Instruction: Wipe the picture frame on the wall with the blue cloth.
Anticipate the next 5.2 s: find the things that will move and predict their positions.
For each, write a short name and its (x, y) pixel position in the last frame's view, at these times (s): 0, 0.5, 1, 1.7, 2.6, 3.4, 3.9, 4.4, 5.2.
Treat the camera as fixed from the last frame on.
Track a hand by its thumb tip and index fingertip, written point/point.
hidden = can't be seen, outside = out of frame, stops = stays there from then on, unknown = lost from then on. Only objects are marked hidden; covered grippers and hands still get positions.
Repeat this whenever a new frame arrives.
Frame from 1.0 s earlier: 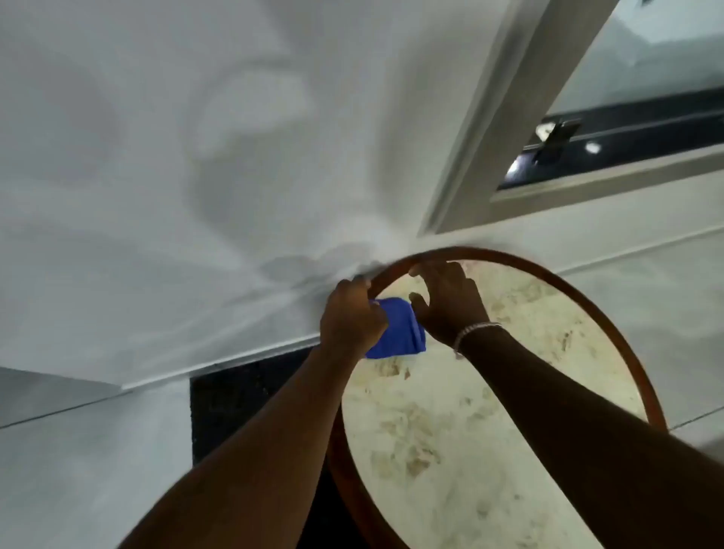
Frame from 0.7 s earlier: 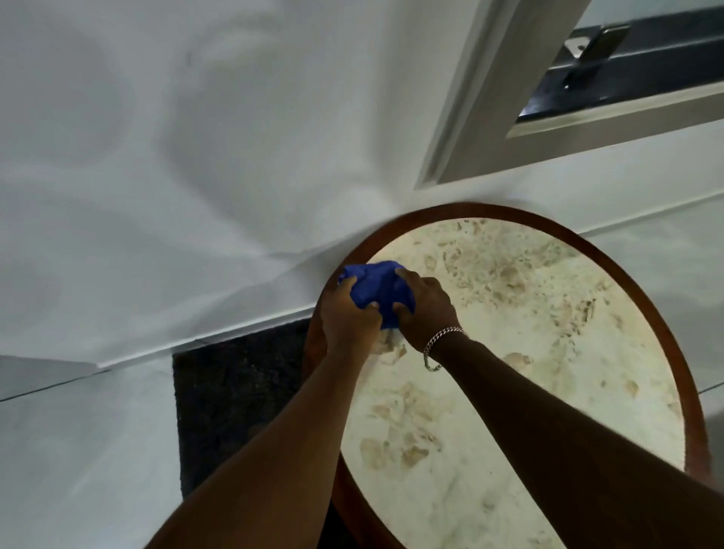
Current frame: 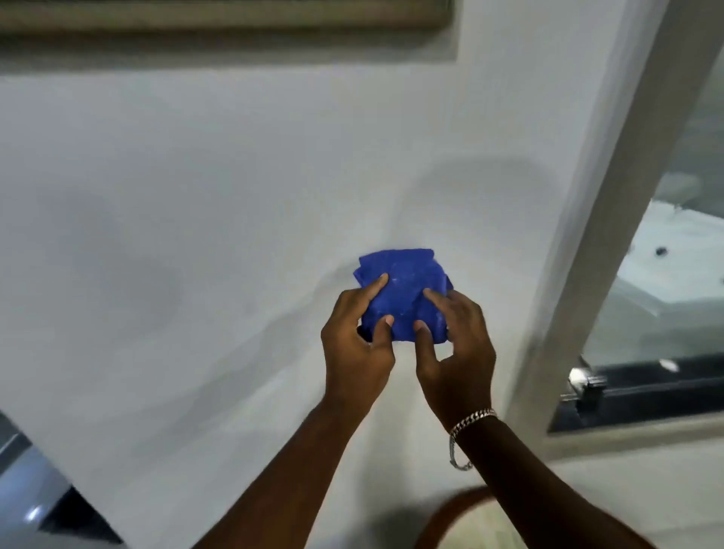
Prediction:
blue cloth: (403, 294) outside outside outside outside outside outside outside outside
left hand: (385, 316)/(379, 278) outside outside outside outside outside outside outside outside
right hand: (422, 322)/(432, 291) (375, 11)/outside outside outside outside outside outside outside outside

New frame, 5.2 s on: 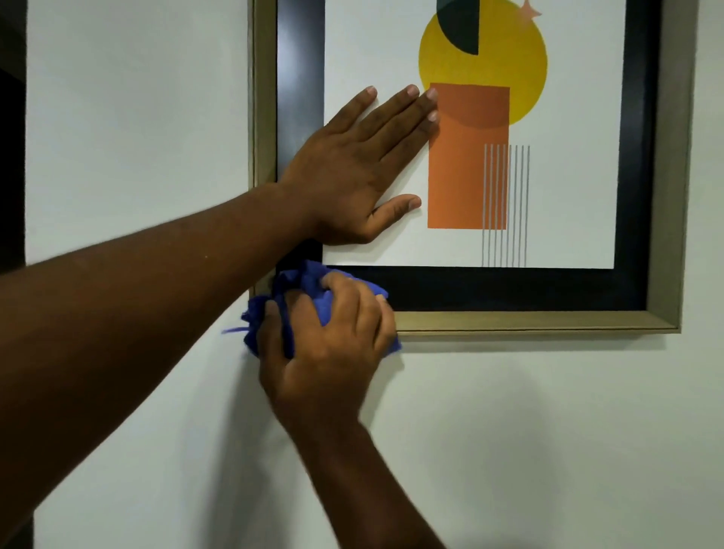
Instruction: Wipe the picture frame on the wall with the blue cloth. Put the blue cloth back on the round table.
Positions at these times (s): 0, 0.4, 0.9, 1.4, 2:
blue cloth: (317, 308) (450, 310) (495, 352) outside outside
left hand: (417, 194)/(428, 107) (394, 220)/(407, 141) (507, 355)/(494, 332) outside outside
right hand: (283, 306)/(299, 300) (441, 301)/(450, 303) (556, 335)/(511, 329) outside outside

